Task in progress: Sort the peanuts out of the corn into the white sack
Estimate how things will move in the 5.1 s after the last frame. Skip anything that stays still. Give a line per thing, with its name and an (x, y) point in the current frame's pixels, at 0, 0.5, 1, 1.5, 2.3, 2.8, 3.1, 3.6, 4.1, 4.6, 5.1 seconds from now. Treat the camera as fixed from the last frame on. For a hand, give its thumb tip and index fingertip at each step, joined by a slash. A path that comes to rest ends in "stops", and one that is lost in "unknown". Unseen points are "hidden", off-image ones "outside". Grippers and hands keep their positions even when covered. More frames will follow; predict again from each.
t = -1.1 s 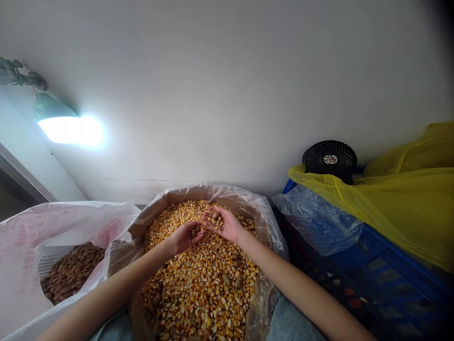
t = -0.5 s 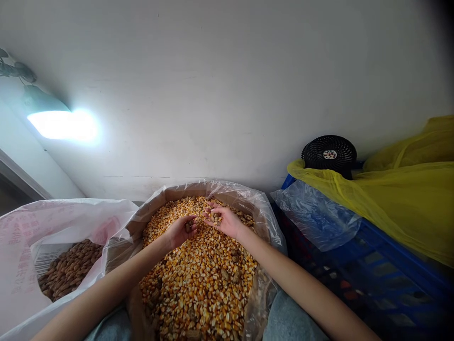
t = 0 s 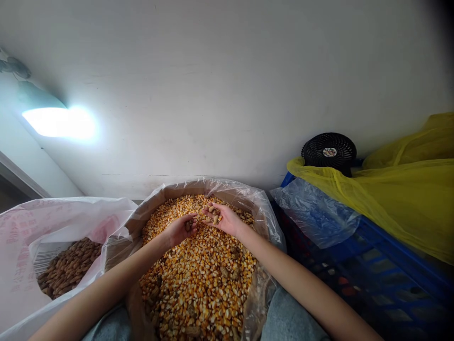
handful of peanuts in shells: (190, 225) (189, 226) (190, 227) (189, 226) (187, 226) (194, 224) (196, 225) (186, 220) (183, 216) (178, 212) (179, 213)
left hand: (195, 216)/(197, 215) (196, 217)/(197, 216) (195, 217)/(197, 216) (196, 217)/(197, 216) (195, 216)/(196, 216) (195, 215)/(201, 218) (197, 213)/(202, 216) (187, 212)/(192, 210) (182, 209)/(186, 207) (178, 204)/(181, 202) (178, 205)/(181, 203)
right hand: (213, 205)/(211, 204) (214, 202)/(210, 203) (213, 200)/(208, 204) (214, 199)/(210, 205) (205, 210)/(205, 218) (218, 196)/(211, 203) (200, 205)/(191, 211) (217, 218)/(208, 209) (214, 203)/(213, 201) (188, 218)/(186, 221) (198, 230)/(196, 229)

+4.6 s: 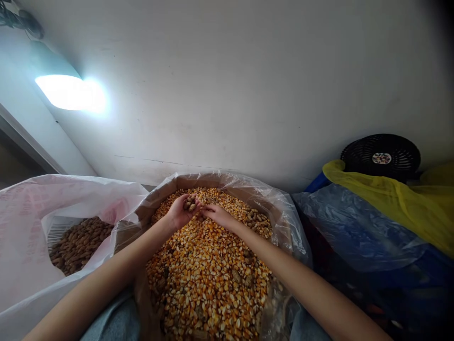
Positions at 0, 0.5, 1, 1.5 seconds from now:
handful of peanuts in shells: (190, 205) (191, 205) (201, 215) (196, 211)
single peanut in shell: hidden (206, 239) (204, 209) hidden
left hand: (191, 196)/(194, 194) (191, 197)/(195, 195) (203, 204)/(207, 205) (199, 202)/(203, 202)
right hand: (201, 212)/(198, 215) (211, 228)/(209, 225) (210, 215)/(206, 208) (214, 254)/(208, 254)

